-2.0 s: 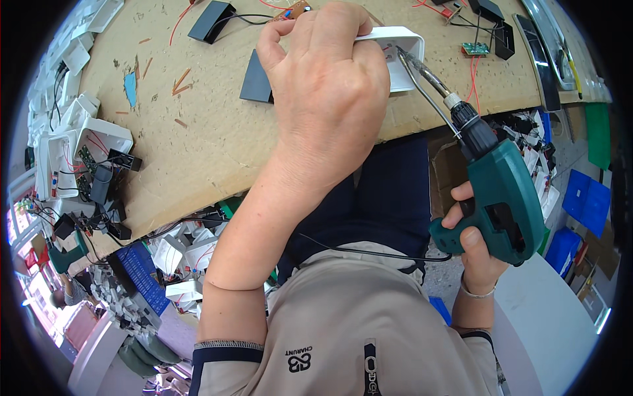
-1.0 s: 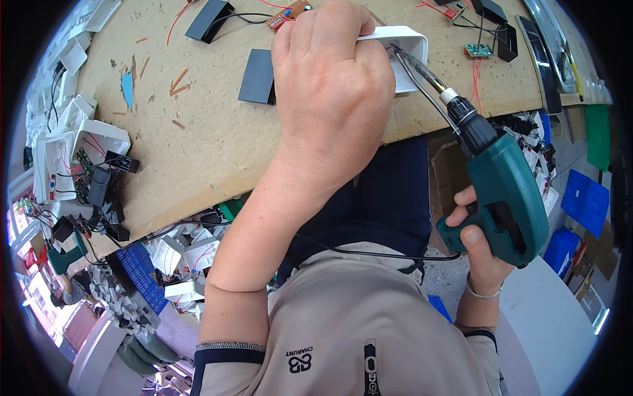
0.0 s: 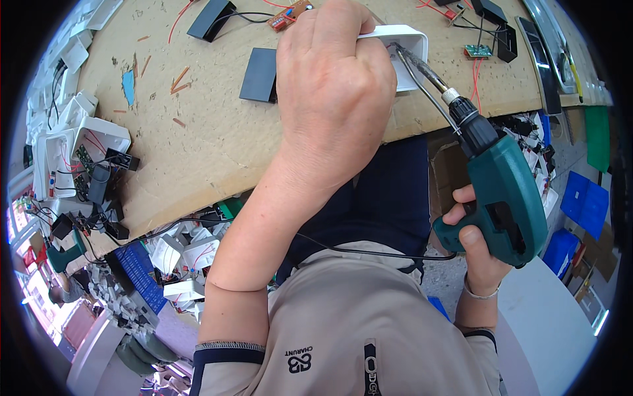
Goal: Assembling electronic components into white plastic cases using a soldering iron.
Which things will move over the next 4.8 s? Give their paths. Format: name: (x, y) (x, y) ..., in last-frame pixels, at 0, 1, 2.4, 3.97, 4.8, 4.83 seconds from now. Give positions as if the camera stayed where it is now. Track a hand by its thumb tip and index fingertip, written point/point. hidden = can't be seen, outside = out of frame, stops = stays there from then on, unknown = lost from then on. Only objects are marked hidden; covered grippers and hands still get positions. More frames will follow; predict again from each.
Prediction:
green soldering gun: (502, 186) (499, 185) (500, 189) (595, 161) (546, 138) (546, 134)
white plastic case: (400, 58) (397, 57) (399, 57) (63, 138) hidden hidden
black box with wired circuit board: (259, 75) (259, 75) (259, 75) (147, 211) hidden hidden
right hand: (466, 228)/(478, 176) (465, 226)/(475, 178) (464, 232)/(481, 172) (580, 228)/(555, 156) (545, 189)/(512, 127) (545, 186)/(512, 126)

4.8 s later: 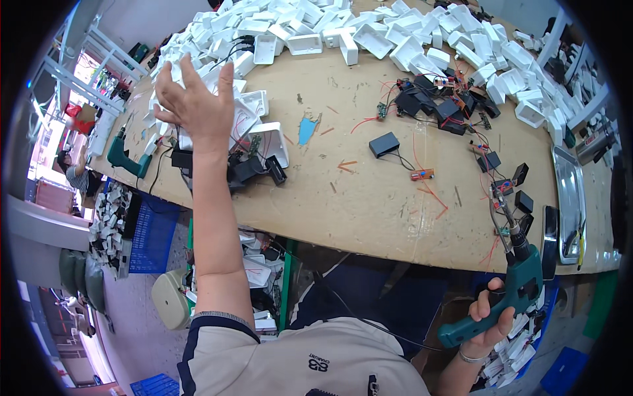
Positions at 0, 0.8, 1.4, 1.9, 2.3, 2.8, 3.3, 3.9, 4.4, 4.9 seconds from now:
green soldering gun: (520, 280) (533, 247) (535, 286) (529, 302) (526, 304) (522, 309) (519, 299) (496, 235) (489, 246) (490, 243)
white plastic case: hidden hidden (399, 112) (407, 118) (420, 125) (451, 217) (433, 190) (437, 209) (444, 207) (445, 208)
white plastic case: hidden hidden (359, 120) (370, 130) stops
bunch of white plastic cases: hidden (388, 52) (340, 73) (335, 89) stops
black box with wired circuit board: (384, 145) (384, 145) (384, 145) (384, 145) (384, 145) (384, 145) (407, 165) (399, 163) (369, 221) (372, 224)
left hand: (234, 67)/(188, 56) (394, 32)/(380, 17) (375, 74)/(377, 66) (415, 129)/(406, 110) (405, 148)/(420, 133) (429, 242)/(458, 231) (414, 152)/(398, 146) (409, 162)/(413, 155) (428, 229)/(439, 225) (431, 237)/(436, 233)
right hand: (511, 309)/(502, 275) (525, 270)/(511, 252) (524, 316)/(511, 286) (514, 333)/(509, 299) (512, 336)/(505, 302) (506, 343)/(508, 303) (507, 330)/(509, 284) (496, 246)/(486, 213) (493, 263)/(483, 221) (497, 258)/(484, 218)

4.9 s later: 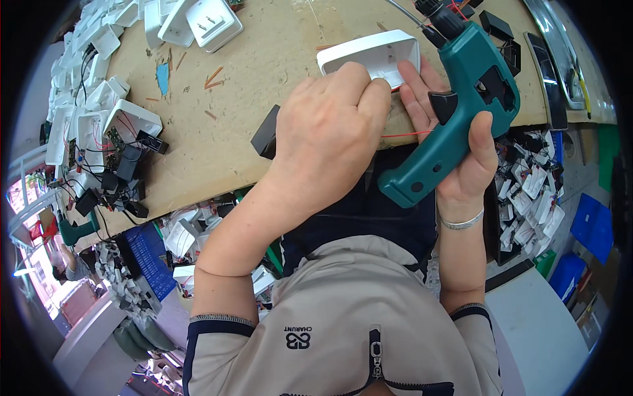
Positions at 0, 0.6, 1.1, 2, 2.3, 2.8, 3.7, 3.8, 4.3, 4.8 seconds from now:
green soldering gun: (473, 89) (554, 176) (518, 196) (501, 180) (499, 175) (500, 172) (501, 171) (503, 173) (502, 173) (507, 179)
white plastic case: (374, 57) (377, 57) (389, 59) stops
black box with wired circuit board: (266, 134) (273, 131) (276, 131) stops
left hand: (371, 108)/(373, 98) (377, 99)/(383, 90) (371, 74)/(370, 70) unknown
right hand: (496, 112)/(446, 54) (537, 226)/(522, 145) (497, 244)/(496, 178) (473, 219)/(478, 169) (470, 215)/(477, 167) (466, 212)/(478, 170) (472, 213)/(484, 162) (474, 216)/(486, 164) (473, 219)/(486, 164) (478, 224)/(488, 168)

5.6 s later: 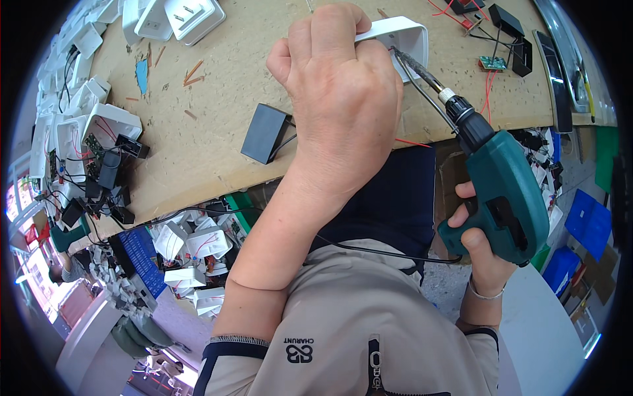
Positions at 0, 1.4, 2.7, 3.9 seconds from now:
green soldering gun: (504, 184) (513, 193) (522, 213) (512, 189)
left hand: (384, 68)/(381, 60) (387, 30)/(380, 26) (401, 38)/(400, 31) (407, 36)/(411, 34)
right hand: (465, 233)/(482, 173) (478, 243)/(488, 179) (489, 267)/(504, 190) (471, 239)/(487, 173)

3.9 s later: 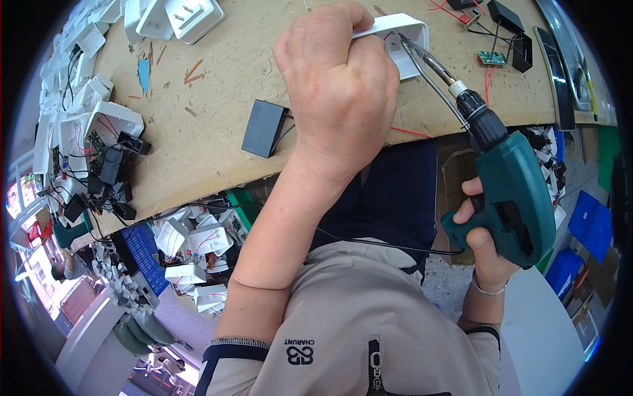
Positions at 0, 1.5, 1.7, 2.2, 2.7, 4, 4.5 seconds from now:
green soldering gun: (512, 186) (507, 174) (510, 178) (507, 175) (508, 175) (519, 205) (534, 214)
white plastic case: (396, 46) (396, 46) (398, 46) (397, 45) (397, 45) (395, 36) outside
black box with wired circuit board: (264, 128) (264, 128) (264, 128) (264, 128) (264, 128) (264, 128) (203, 70)
left hand: (403, 32)/(405, 29) (375, 54)/(384, 35) (376, 53)/(384, 35) unknown
right hand: (470, 236)/(488, 170) (469, 222)/(485, 164) (472, 225)/(487, 166) (465, 220)/(483, 169) (465, 224)/(486, 160) (479, 256)/(491, 184) (497, 263)/(513, 181)

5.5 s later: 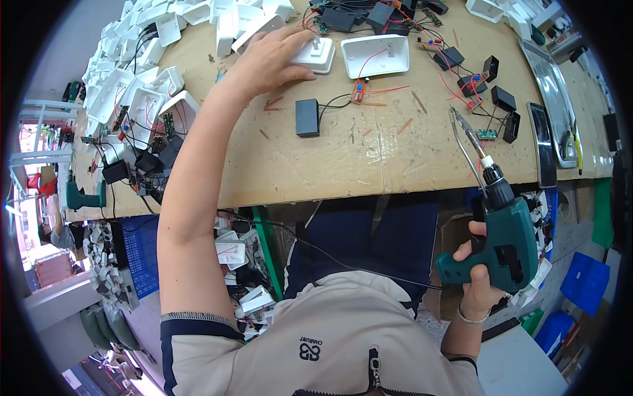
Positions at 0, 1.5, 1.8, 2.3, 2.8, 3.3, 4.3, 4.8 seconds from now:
green soldering gun: (507, 238) (534, 252) (539, 243) (508, 194) (475, 153) (488, 163) (492, 240) (490, 231)
white plastic case: (313, 53) (409, 129) (409, 129) (409, 129) (409, 124) (409, 125) hidden hidden
left hand: (311, 67)/(313, 31) (464, 93)/(473, 97) outside (363, 119)/(378, 103) (406, 158)/(412, 153) (409, 155)/(412, 151) unknown
right hand: (479, 268)/(499, 216) (515, 276)/(527, 235) (525, 267)/(535, 227) (510, 217)/(492, 167) (482, 162)/(464, 125) (494, 182)/(476, 139) (467, 272)/(473, 231) (466, 261)/(470, 225)

